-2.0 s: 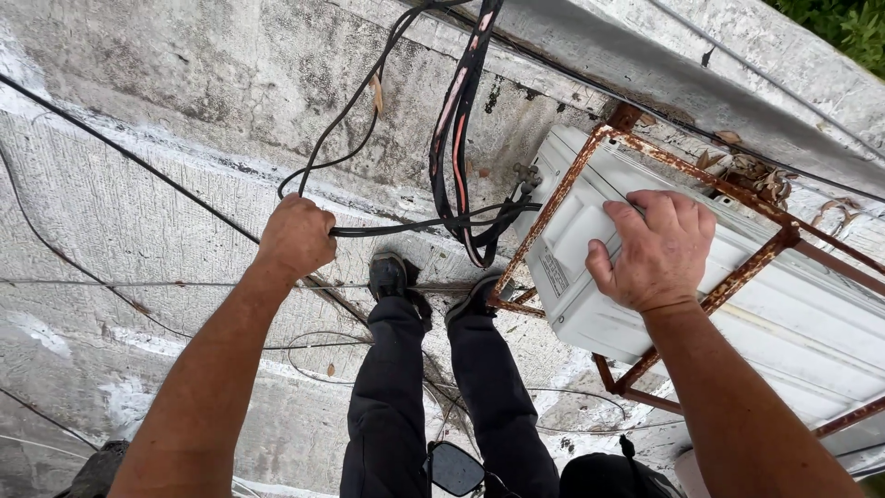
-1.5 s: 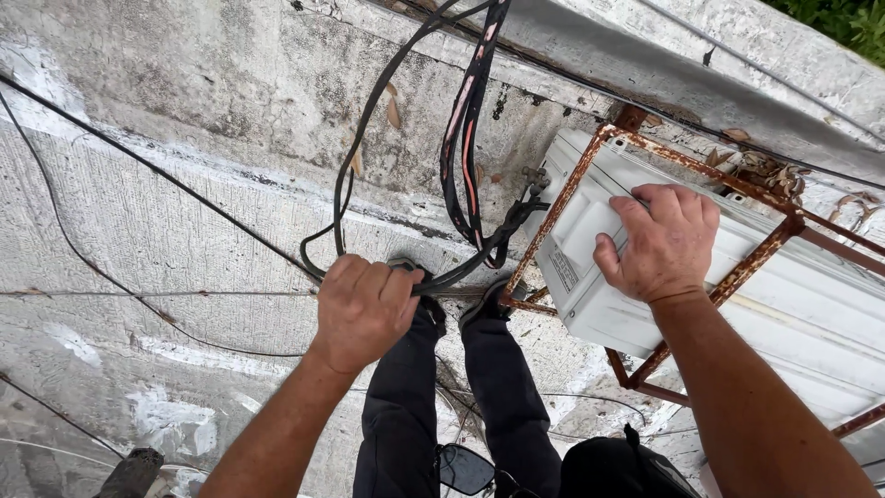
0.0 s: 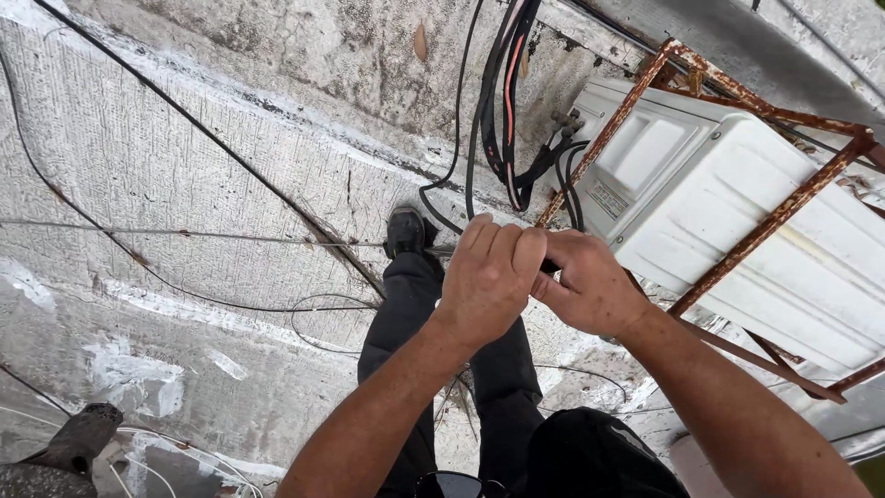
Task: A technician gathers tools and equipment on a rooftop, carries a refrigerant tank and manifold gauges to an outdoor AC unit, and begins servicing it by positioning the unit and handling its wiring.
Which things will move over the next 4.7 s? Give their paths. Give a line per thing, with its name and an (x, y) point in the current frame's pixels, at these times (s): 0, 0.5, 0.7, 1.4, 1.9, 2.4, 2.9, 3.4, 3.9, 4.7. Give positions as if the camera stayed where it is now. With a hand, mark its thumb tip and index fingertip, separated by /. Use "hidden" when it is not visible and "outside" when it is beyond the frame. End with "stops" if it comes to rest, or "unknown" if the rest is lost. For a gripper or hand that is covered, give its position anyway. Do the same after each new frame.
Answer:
pair of black electrical cables: (505, 253) (533, 278) (518, 285) (504, 299) (520, 298) (493, 267) (483, 280) (518, 286) (513, 298) (561, 250)
left hand: (525, 244)/(534, 236) (448, 156)/(462, 172) (463, 180)/(458, 174) (507, 373)/(518, 346) (514, 273)/(549, 249) (481, 262)/(488, 259) (469, 286)/(483, 278) (505, 304)/(504, 293) (516, 313)/(505, 291) (537, 289)/(542, 275)
right hand: (521, 274)/(524, 275) (536, 296)/(524, 283) (532, 302)/(523, 285) (487, 287)/(485, 291) (516, 308)/(510, 291) (527, 305)/(533, 249) (546, 303)/(569, 291) (530, 282)/(538, 254) (610, 302)/(597, 293) (585, 245)/(574, 249)

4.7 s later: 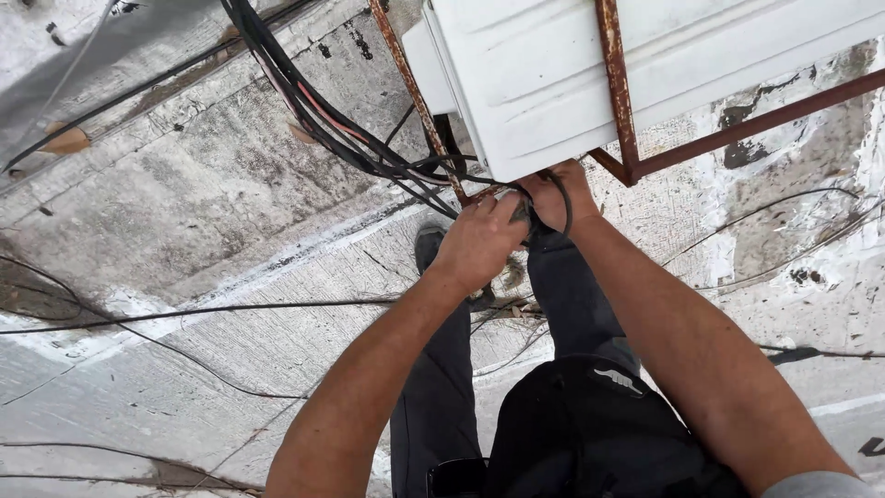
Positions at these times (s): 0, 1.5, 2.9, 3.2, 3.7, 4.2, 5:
pair of black electrical cables: (514, 194) (458, 173) (426, 161) (419, 160) (435, 167) (450, 176) (450, 176)
left hand: (523, 247)/(517, 231) (511, 182)/(510, 169) (480, 180)/(485, 162) (473, 179)/(478, 156) (494, 205)/(485, 164) (434, 301)/(425, 270) (432, 339)/(417, 324)
right hand: (530, 169)/(531, 177) (520, 176)/(520, 162) (495, 193)/(504, 160) (491, 192)/(498, 161) (505, 207)/(499, 159) (509, 219)/(506, 166) (526, 179)/(526, 140)

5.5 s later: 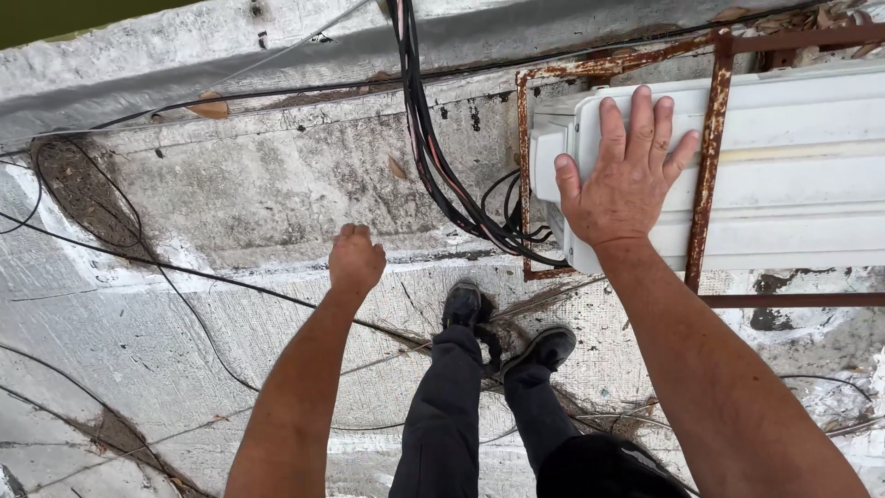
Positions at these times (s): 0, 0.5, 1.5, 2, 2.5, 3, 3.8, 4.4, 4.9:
left hand: (376, 247)/(365, 235) (359, 61)/(340, 32) (379, 51)/(367, 17) (381, 49)/(373, 10) (384, 89)/(372, 41) (400, 150)/(382, 93) (399, 251)/(376, 212) (362, 291)/(335, 256) (363, 322)/(339, 293)
right hand: (559, 154)/(610, 97) (545, 153)/(599, 107) (536, 153)/(596, 109) (535, 153)/(597, 109) (547, 155)/(601, 97) (555, 145)/(604, 88) stops

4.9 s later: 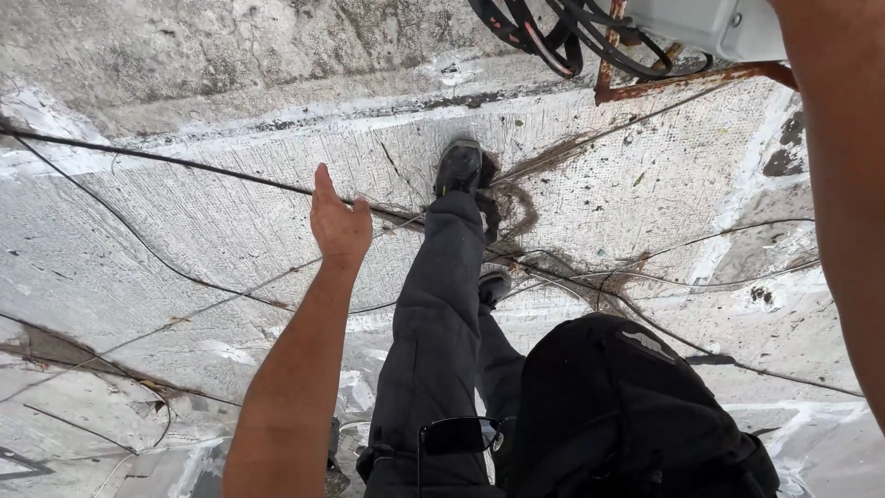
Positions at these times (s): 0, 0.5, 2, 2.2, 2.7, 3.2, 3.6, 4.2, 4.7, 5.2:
torn black insulation scrap: (487, 208) (487, 208) (470, 180) (465, 181) (522, 219) (608, 313) (675, 380) stops
left hand: (359, 205)/(321, 169) (367, 302)/(342, 281) (353, 332)/(353, 325) (360, 328)/(362, 321) (384, 327)/(386, 323) (377, 343)/(376, 337) (377, 351)/(373, 344) (361, 381)/(357, 373) (292, 404)/(291, 397) (213, 440)/(216, 431)

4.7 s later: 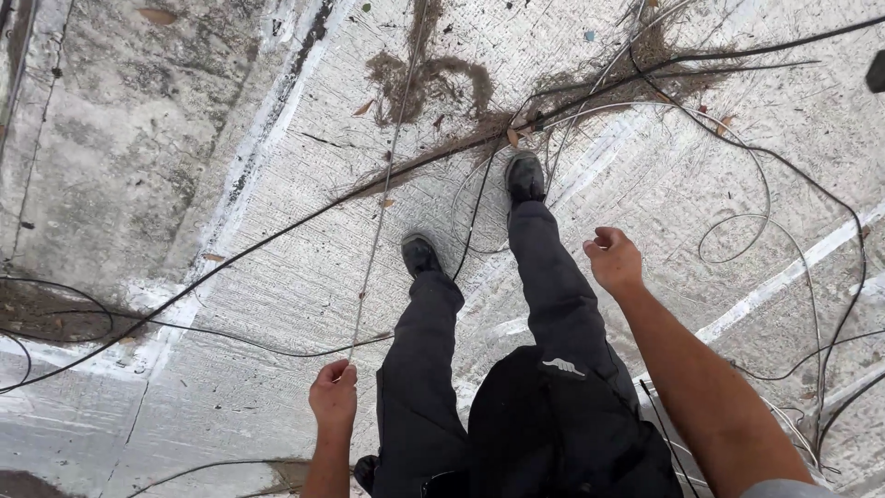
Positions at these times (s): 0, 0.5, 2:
left hand: (349, 369)/(351, 366) (292, 429)/(295, 423) (312, 378)/(315, 366)
right hand: (588, 242)/(597, 233) (544, 254)/(553, 235) outside

